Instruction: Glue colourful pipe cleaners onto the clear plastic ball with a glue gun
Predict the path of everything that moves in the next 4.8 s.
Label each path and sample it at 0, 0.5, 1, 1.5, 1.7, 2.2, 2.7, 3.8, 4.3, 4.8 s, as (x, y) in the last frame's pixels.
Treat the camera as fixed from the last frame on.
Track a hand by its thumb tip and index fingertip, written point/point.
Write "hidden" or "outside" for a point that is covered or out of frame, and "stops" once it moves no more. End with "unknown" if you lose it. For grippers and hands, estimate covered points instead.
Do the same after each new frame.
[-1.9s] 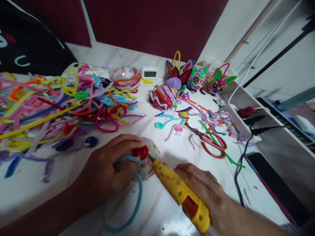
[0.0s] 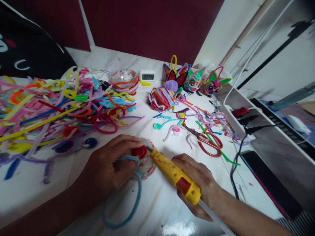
yellow hot glue gun: (176, 175) (174, 173) (178, 182) (184, 186) (178, 172) (174, 199) stops
light blue pipe cleaner: (134, 210) (135, 209) (134, 209) (133, 209) (132, 210) outside outside (160, 145) (156, 144) (157, 143)
clear plastic ball with red pipe cleaner coil: (144, 159) (144, 159) (145, 158) (144, 159) (144, 159) (144, 169) (143, 174) (138, 157) stops
left hand: (132, 157)/(143, 148) (130, 157)/(143, 148) (130, 158)/(141, 145) (131, 157)/(140, 143) (128, 158)/(134, 147) (128, 162)/(134, 172) (120, 180)/(134, 169) (135, 169)/(140, 141) (133, 166)/(139, 141) (138, 160)/(140, 143)
right hand: (180, 186)/(168, 177) (177, 181)/(169, 176) (179, 189)/(167, 175) (188, 193)/(174, 175) (183, 176)/(174, 162) (158, 229)/(154, 206) (226, 185)/(210, 179) (153, 166)/(156, 170) (149, 166)/(150, 169) (149, 168)/(152, 169)

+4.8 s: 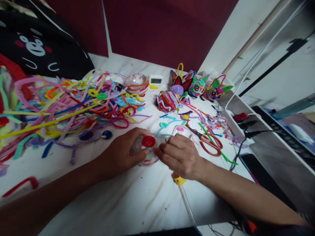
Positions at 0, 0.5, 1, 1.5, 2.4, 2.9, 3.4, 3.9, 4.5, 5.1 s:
light blue pipe cleaner: (164, 136) (163, 137) (162, 134) (161, 132) (155, 131) (156, 130) (154, 141) (150, 141) (151, 145) (151, 151)
clear plastic ball with red pipe cleaner coil: (147, 149) (147, 149) (148, 150) (148, 150) (148, 151) (148, 151) (144, 160) (144, 160) (145, 158) (140, 159)
left hand: (147, 151)/(149, 137) (148, 148)/(148, 138) (146, 149)/(149, 139) (146, 149)/(149, 139) (145, 149)/(150, 139) (145, 149)/(149, 137) (143, 159)/(149, 148) (141, 160)/(145, 153) (147, 168)/(140, 146) (143, 165)/(145, 149)
right hand: (159, 155)/(159, 159) (157, 151)/(158, 155) (157, 146)/(158, 148) (155, 143)/(157, 145) (160, 142)/(158, 143) (158, 142)/(161, 144) (158, 156)/(158, 160) (155, 150)/(155, 153) (154, 152)/(148, 148) (154, 155)/(150, 151)

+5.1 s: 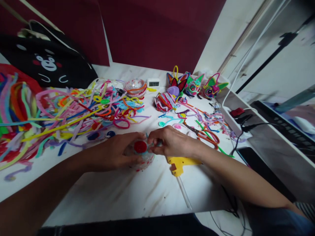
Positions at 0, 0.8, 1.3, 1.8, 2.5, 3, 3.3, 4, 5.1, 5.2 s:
light blue pipe cleaner: (150, 147) (149, 147) (151, 148) (150, 148) (150, 147) (148, 147) (147, 144) (150, 135) (157, 133) (157, 129)
left hand: (142, 159)/(144, 145) (140, 152)/(143, 149) (144, 152)/(149, 145) (142, 153)/(148, 152) (142, 162)/(146, 154) (139, 160)/(144, 140) (136, 155)/(143, 140) (142, 157)/(140, 140) (132, 157)/(141, 151) (131, 157)/(142, 152)
right hand: (153, 151)/(149, 147) (148, 148)/(150, 150) (150, 149)/(152, 149) (153, 146)/(151, 148) (150, 144)/(149, 145) (150, 146)/(150, 148) (148, 143)/(148, 145) (147, 140)/(143, 137) (149, 140)/(150, 139) (149, 138)/(151, 136)

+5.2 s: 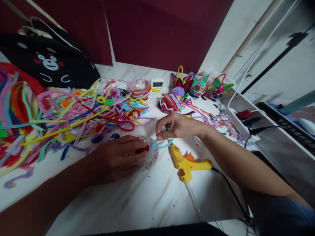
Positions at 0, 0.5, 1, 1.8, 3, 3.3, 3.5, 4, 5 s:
yellow hot glue gun: (184, 165) (184, 165) (184, 165) (184, 165) (184, 165) (184, 165) (184, 165) (180, 164) (231, 191)
light blue pipe cleaner: (165, 132) (156, 132) (155, 132) (160, 134) (168, 129) (178, 147) (175, 155) (176, 138) (176, 138)
left hand: (138, 161)/(149, 157) (137, 161)/(149, 158) (143, 160)/(144, 148) (144, 163)/(152, 152) (143, 161)/(152, 155) (142, 161)/(151, 156) (142, 160)/(153, 154) (140, 162)/(149, 155) (138, 159)/(149, 150)
right hand: (157, 141)/(158, 140) (151, 142)/(151, 137) (151, 141)/(149, 138) (155, 145)/(156, 141) (164, 138)/(163, 135) (182, 153)/(176, 149) (194, 168)/(184, 163) (198, 169)/(189, 162) (249, 202)/(229, 176)

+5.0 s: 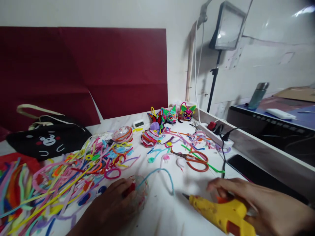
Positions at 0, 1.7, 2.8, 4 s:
yellow hot glue gun: (222, 214) (180, 182) (181, 192) (179, 185)
clear plastic ball with red pipe cleaner coil: (136, 194) (152, 186) hidden (153, 186)
left hand: (126, 208)/(135, 193) (143, 201)/(153, 192) unknown
right hand: (243, 221)/(212, 196) (178, 191)/(181, 196) (179, 209)/(176, 199) (174, 200)/(175, 195)

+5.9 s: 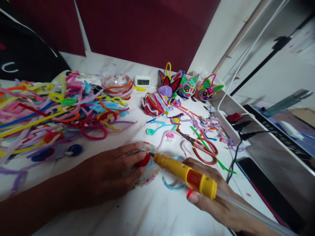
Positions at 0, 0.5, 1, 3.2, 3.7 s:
yellow hot glue gun: (185, 173) (187, 174) (184, 170) (188, 151) (179, 140)
right hand: (188, 200)/(178, 187) (193, 209)/(183, 198) (187, 194)/(179, 190) (189, 160)/(186, 178) (181, 146)/(180, 167)

